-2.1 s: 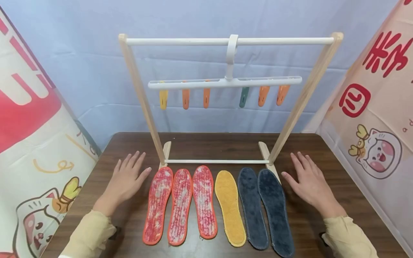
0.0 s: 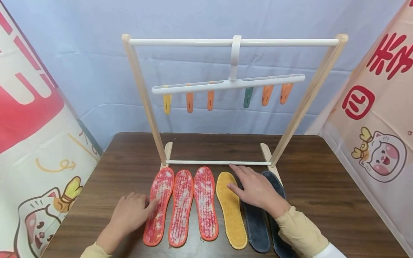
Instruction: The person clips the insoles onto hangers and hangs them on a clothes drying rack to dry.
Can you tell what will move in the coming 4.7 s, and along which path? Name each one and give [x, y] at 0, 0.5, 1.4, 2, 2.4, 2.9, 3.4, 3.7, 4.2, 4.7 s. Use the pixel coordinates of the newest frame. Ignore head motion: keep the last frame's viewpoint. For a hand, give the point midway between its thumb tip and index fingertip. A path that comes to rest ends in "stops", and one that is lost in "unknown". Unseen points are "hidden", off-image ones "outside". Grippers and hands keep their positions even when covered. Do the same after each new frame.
red and white patterned insole: [159, 206] [159, 206] [159, 206] [160, 206] [159, 205] [158, 206] [159, 203] [159, 199] [162, 193] [164, 188]
left hand: [158, 204] [160, 207] [161, 207] [161, 207] [161, 208] [161, 207] [161, 204] [162, 201] [165, 193] [167, 189]
right hand: [233, 175] [215, 179] [186, 183] [180, 185] [178, 183] [174, 181] [171, 177] [171, 172] [173, 168] [174, 164]

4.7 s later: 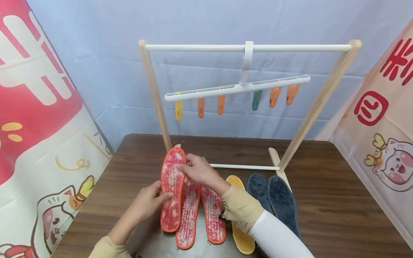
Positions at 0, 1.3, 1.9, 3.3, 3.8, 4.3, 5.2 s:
red and white patterned insole: [173, 189] [175, 180] [175, 173] [173, 166] stops
left hand: [176, 190] [180, 181] [179, 176] [177, 168] stops
right hand: [183, 166] [187, 157] [187, 151] [183, 136] [181, 122] [182, 107] [177, 101]

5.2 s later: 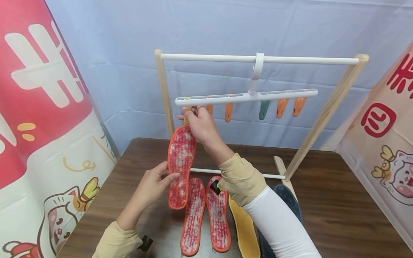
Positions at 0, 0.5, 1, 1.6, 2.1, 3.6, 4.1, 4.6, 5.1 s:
red and white patterned insole: [181, 167] [181, 167] [179, 166] [179, 164] [178, 162] [175, 160] stops
white hanger with colored clips: [251, 96] [251, 96] [248, 97] [249, 97] [246, 97] [242, 95] [245, 93] stops
left hand: [184, 171] [184, 171] [183, 169] [183, 168] [182, 166] [178, 165] [177, 165] stops
right hand: [188, 107] [187, 108] [184, 112] [183, 113] [181, 113] [181, 113] [185, 120] [188, 128] [189, 131]

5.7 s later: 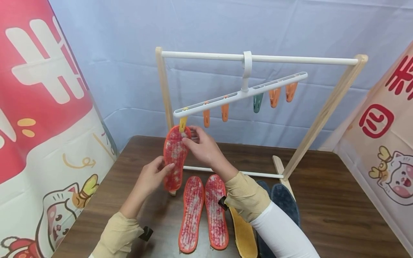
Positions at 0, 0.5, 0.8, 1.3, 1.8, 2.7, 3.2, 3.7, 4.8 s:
red and white patterned insole: [176, 158] [187, 155] [198, 153] [192, 152] stops
left hand: [178, 164] [181, 163] [182, 166] [185, 191] [186, 214] [193, 218] [195, 218] [196, 217] [194, 222]
right hand: [190, 132] [193, 134] [198, 137] [205, 149] [213, 156] [207, 187] [205, 192] [206, 190] [203, 191]

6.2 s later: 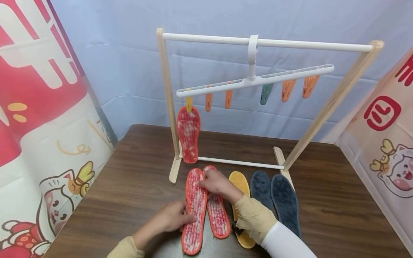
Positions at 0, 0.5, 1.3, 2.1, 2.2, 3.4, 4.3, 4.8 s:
red and white patterned insole: [195, 211] [197, 205] [198, 197] [200, 189] [200, 188] [201, 177] [204, 169] [206, 165]
left hand: [200, 217] [202, 212] [202, 205] [205, 196] [205, 194] [206, 183] [209, 175] [212, 170]
right hand: [204, 184] [204, 176] [206, 167] [208, 161] [208, 160] [209, 151] [211, 143] [213, 139]

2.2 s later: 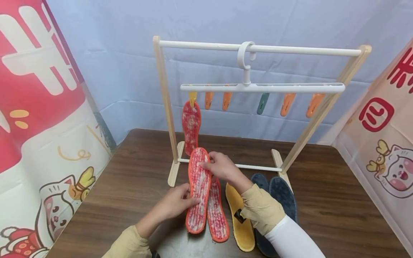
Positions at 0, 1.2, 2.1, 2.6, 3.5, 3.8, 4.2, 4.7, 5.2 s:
red and white patterned insole: [199, 191] [200, 180] [202, 172] [204, 168] [206, 158] [207, 157] [207, 155] stops
left hand: [204, 196] [205, 186] [208, 177] [210, 172] [212, 165] [213, 164] [213, 161] stops
right hand: [207, 163] [207, 153] [209, 146] [211, 142] [214, 132] [216, 126] [215, 118] [214, 111] [213, 104]

